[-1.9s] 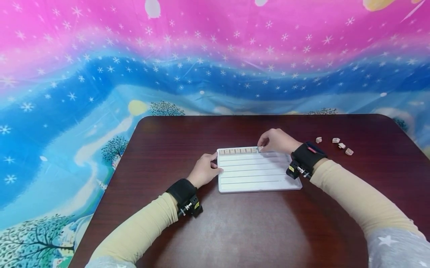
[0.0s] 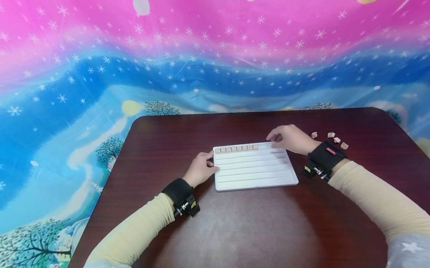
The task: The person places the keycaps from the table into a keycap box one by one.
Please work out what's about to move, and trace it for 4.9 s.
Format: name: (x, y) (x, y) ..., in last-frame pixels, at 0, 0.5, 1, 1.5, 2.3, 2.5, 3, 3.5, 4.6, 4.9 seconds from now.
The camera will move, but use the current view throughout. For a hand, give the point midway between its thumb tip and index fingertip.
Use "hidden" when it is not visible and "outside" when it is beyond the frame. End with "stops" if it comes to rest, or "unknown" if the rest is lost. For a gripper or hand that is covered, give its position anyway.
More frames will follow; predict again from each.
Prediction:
beige keycap: (337, 140) (337, 140) (337, 140) (336, 139) (335, 140) (335, 141) (338, 142) (337, 142) (319, 140) (312, 138)
right hand: (274, 143) (305, 138) (335, 137) (342, 137) (340, 140) (340, 142) (342, 142) (340, 141) (321, 141) (314, 140)

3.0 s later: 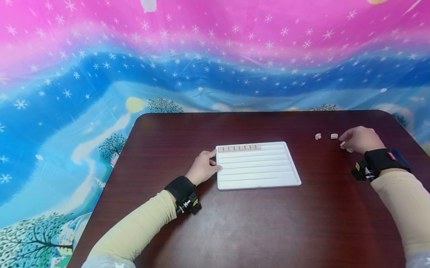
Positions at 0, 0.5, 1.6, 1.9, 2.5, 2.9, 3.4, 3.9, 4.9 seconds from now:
beige keycap: (343, 144) (342, 144) (323, 142) (317, 139) (301, 138) (294, 140) (287, 141) (277, 141) (265, 146)
right hand: (346, 144) (345, 143) (326, 143) (319, 142) (305, 140) (296, 141) (290, 142) (279, 143) (267, 148)

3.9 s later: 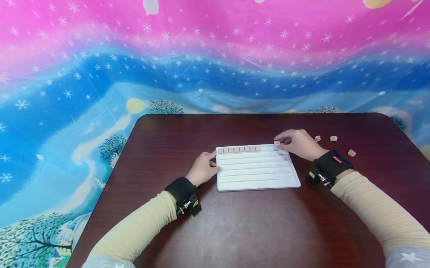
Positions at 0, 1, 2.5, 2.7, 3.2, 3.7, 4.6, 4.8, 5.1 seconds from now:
beige keycap: (277, 143) (264, 147) stops
right hand: (279, 144) (267, 149) (267, 150) (269, 148) (283, 142) (305, 141) (320, 136) stops

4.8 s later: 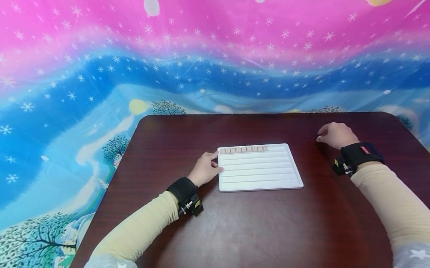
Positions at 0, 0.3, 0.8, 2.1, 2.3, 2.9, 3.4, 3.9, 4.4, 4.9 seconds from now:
beige keycap: (318, 139) (318, 139) (319, 140) (317, 140) (315, 139) (310, 140) (302, 139) (287, 141) (277, 144) (272, 147)
right hand: (323, 137) (322, 138) (321, 140) (315, 141) (313, 142) (309, 142) (302, 141) (289, 142) (278, 145) (274, 150)

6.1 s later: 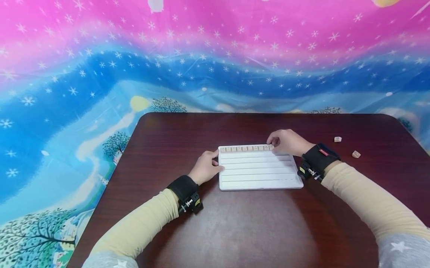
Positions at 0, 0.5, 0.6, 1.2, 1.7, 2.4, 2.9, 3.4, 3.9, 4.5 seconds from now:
beige keycap: (338, 139) (338, 139) (338, 139) (338, 139) (338, 139) (336, 139) (334, 140) (336, 142) (332, 141) (325, 140)
right hand: (273, 149) (278, 144) (282, 144) (316, 140) (335, 135) (339, 138) (337, 141) (338, 143) (333, 142) (326, 141)

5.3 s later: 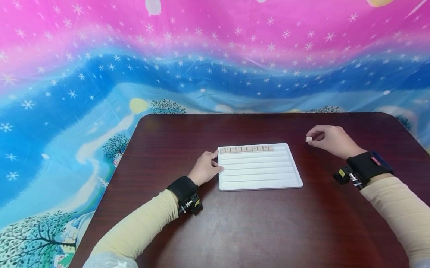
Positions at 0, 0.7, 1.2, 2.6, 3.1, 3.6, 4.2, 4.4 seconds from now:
beige keycap: (309, 139) (291, 144) (281, 147) (277, 147) stops
right hand: (311, 142) (294, 145) (283, 149) (280, 149) (288, 145) (310, 150) (333, 152) (343, 151)

